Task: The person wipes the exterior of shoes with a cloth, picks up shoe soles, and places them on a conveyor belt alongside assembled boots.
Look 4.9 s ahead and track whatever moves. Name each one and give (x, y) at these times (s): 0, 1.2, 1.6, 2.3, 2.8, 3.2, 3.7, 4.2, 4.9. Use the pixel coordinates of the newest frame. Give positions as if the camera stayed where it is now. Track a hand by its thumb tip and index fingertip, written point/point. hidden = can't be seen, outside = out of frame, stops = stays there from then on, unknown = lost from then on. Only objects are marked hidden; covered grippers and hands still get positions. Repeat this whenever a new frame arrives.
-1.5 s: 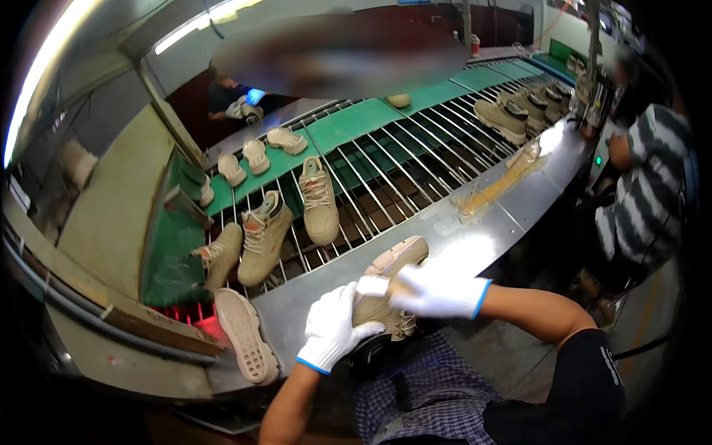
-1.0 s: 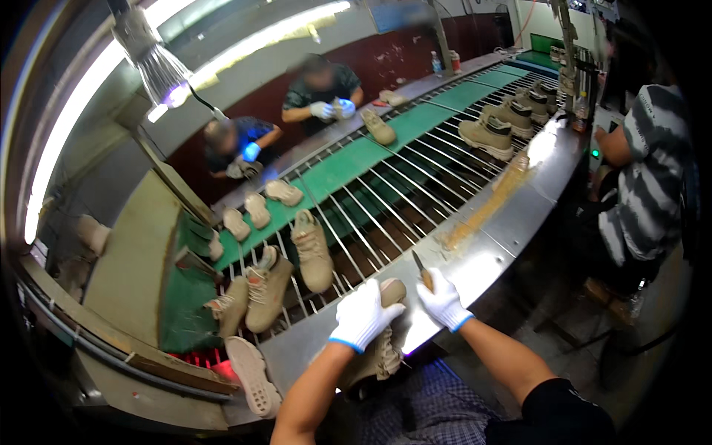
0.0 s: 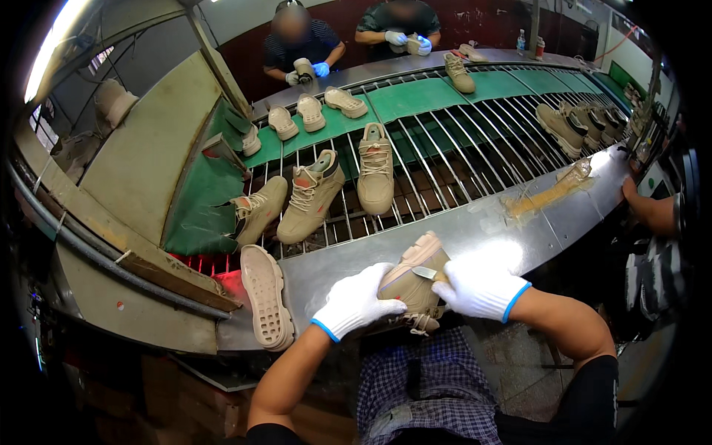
tan lace-up boot with sole: (412, 285) (404, 286) (402, 293) (358, 237) (371, 252) (364, 283) (358, 303) (413, 303) (499, 156)
wooden-handled knife: (432, 275) (404, 292) (473, 234) stops
left hand: (404, 305)/(388, 266) (389, 316)/(388, 277) (375, 332)/(374, 290) (371, 283)/(346, 244) (329, 235)/(337, 217) (336, 262)/(334, 250) (329, 287)/(337, 273) (382, 311)/(404, 299) (343, 299)/(328, 283)
right hand: (439, 286)/(460, 282) (419, 305)/(437, 298) (471, 262)/(482, 240) (385, 265)/(389, 215) (399, 268)/(399, 218) (379, 325)/(402, 281) (380, 342)/(392, 302) (435, 351)/(447, 289) (530, 162)/(518, 159)

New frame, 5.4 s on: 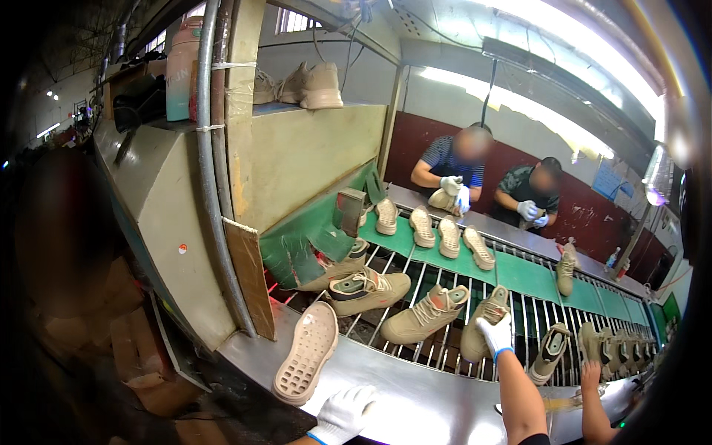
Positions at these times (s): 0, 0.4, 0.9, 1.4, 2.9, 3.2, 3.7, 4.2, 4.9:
tan lace-up boot upper: (483, 325) (485, 327) (500, 332) (415, 389) outside outside outside outside outside
beige rubber shoe sole: (306, 353) (306, 353) (306, 353) (306, 353) (306, 353) (292, 342) (402, 422) outside outside
left hand: (369, 410)/(370, 391) (364, 412)/(363, 395) (373, 399)/(369, 389) (380, 395)/(383, 381) (442, 387)/(445, 355) (305, 314)/(284, 294) (411, 385)/(424, 353) outside/(441, 438) outside/(431, 440)
right hand: (477, 322)/(505, 311) (496, 309)/(511, 313) (512, 344)/(517, 336) (410, 401)/(430, 367) outside outside outside outside outside

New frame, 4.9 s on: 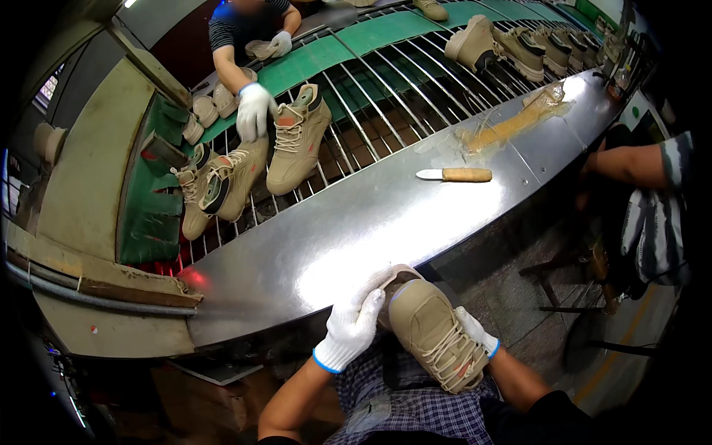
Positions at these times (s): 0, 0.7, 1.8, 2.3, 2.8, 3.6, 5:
tan lace-up boot upper: (434, 334) (426, 344) (381, 333) (339, 391) (339, 394) (321, 395) (305, 391)
beige rubber shoe sole: (397, 280) (403, 286) (355, 244) (314, 320) (370, 350) (334, 339) (289, 333)
left hand: (379, 293)/(384, 269) (373, 307)/(383, 285) (337, 300)/(314, 241) (286, 359)/(264, 320) (288, 365)/(263, 321) (259, 368)/(240, 325) (251, 360)/(240, 322)
right hand: (452, 310)/(425, 311) (447, 316)/(422, 314) (410, 299)/(392, 288) (351, 339)/(343, 319) (290, 328)/(280, 314) (322, 316)/(305, 296) (334, 390)/(308, 344)

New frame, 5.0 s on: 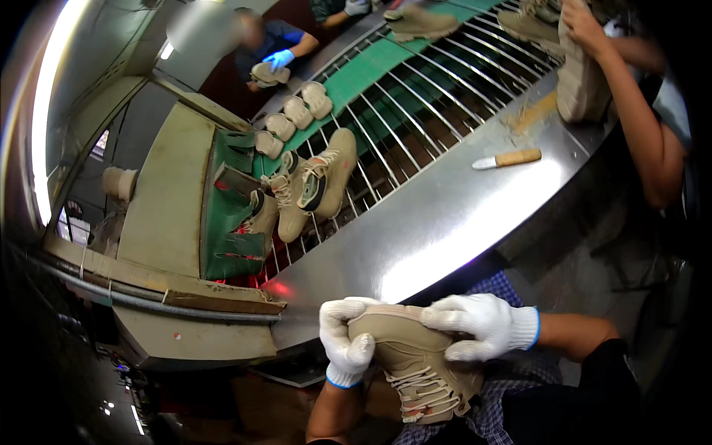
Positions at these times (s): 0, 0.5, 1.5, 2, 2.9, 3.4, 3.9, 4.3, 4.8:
tan lace-up boot upper: (421, 362) (424, 373) (471, 347) (457, 358) (434, 351) (428, 358) (378, 293) (430, 300) (427, 300)
beige rubber shoe sole: (400, 311) (378, 314) (445, 284) (443, 310) (397, 376) (391, 325) (432, 306) (446, 331) (460, 346)
left hand: (371, 336)/(355, 305) (374, 324)/(370, 304) (443, 304)/(432, 275) (433, 344)/(426, 297) (410, 293)/(410, 283) (367, 317)/(384, 302) (344, 274)/(371, 271) (419, 278)/(426, 270) (461, 362)/(432, 335)
right hand: (447, 358)/(423, 314) (408, 355)/(390, 296) (463, 278)/(450, 240) (462, 298)/(454, 271) (426, 298)/(412, 231) (426, 341)/(423, 270) (476, 351)/(462, 309) (448, 357)/(447, 282) (461, 367)/(458, 319)

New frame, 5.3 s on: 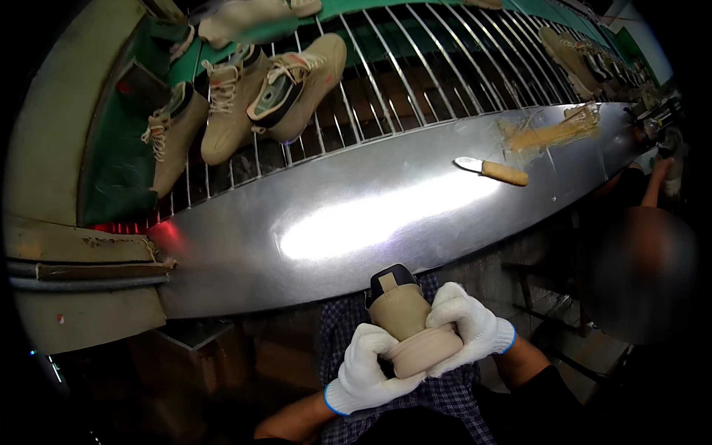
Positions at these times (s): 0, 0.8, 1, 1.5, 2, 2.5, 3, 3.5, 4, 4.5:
wooden-handled knife: (494, 171) (494, 171) (494, 171) (494, 171) (486, 162) (479, 154) (472, 146) (277, 278) (367, 211) (432, 175)
tan lace-up boot upper: (398, 307) (386, 293) (391, 348) (402, 314) (335, 251) (227, 236) (301, 266) (299, 271) (298, 272) (305, 269)
beige rubber shoe sole: (425, 352) (418, 325) (488, 353) (467, 253) (407, 223) (254, 194) (282, 236) (292, 226) (293, 221) (225, 275)
left hand: (422, 370)/(396, 346) (366, 362)/(348, 278) (368, 434)/(359, 333) (417, 338)/(351, 315) (366, 278)/(280, 224) (205, 241)/(161, 209) (280, 313)/(258, 302) (266, 272)/(248, 242) (260, 276)/(246, 248) (353, 220)/(326, 180)
right hand: (432, 379)/(427, 326) (417, 350)/(398, 304) (411, 305)/(382, 263) (500, 240)/(407, 172) (316, 133)/(288, 102) (385, 190)/(367, 125) (492, 168)/(477, 134) (323, 294)/(284, 274) (405, 240)/(392, 199) (432, 198)/(446, 175)

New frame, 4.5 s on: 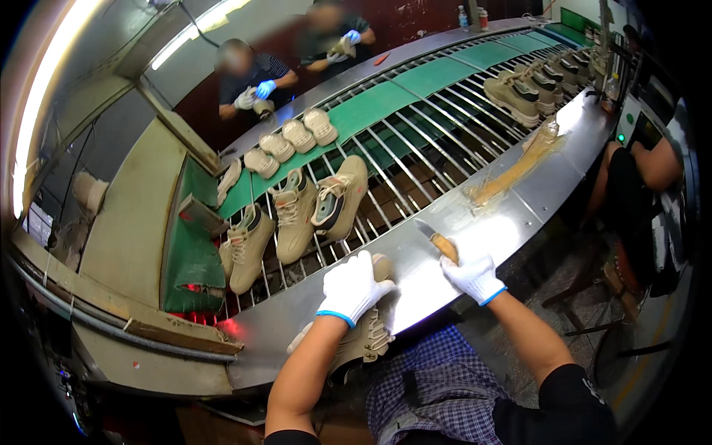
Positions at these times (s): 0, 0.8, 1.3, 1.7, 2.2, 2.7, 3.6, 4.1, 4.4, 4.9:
wooden-handled knife: (438, 241) (414, 275) (385, 286) (344, 321) (362, 289) (356, 294) (437, 250) stops
tan lace-up boot upper: (362, 328) (360, 320) (366, 315) (362, 294) (354, 311) (352, 320) (363, 319) (306, 310) (295, 335) (314, 366)
beige rubber shoe sole: (300, 339) (344, 294) (357, 280) (339, 278) (338, 278) (335, 287) (358, 277) (263, 297) (255, 321) (288, 366)
left hand: (390, 285)/(366, 264) (333, 351)/(300, 323) (359, 331)/(342, 297) (350, 326)/(325, 299) (345, 332)/(320, 298) (332, 339)/(318, 317) (360, 288)/(342, 280) (270, 306)/(248, 279) (262, 328)/(249, 309) (303, 378)/(319, 369)
right hand: (444, 257)/(449, 238) (416, 294)/(417, 280) (387, 299)/(404, 286) (356, 328)/(370, 316) (368, 302)/(388, 289) (366, 308)/(385, 290) (383, 323)/(401, 302) (313, 329)/(329, 295) (300, 378)/(305, 352) (347, 422)/(326, 411)

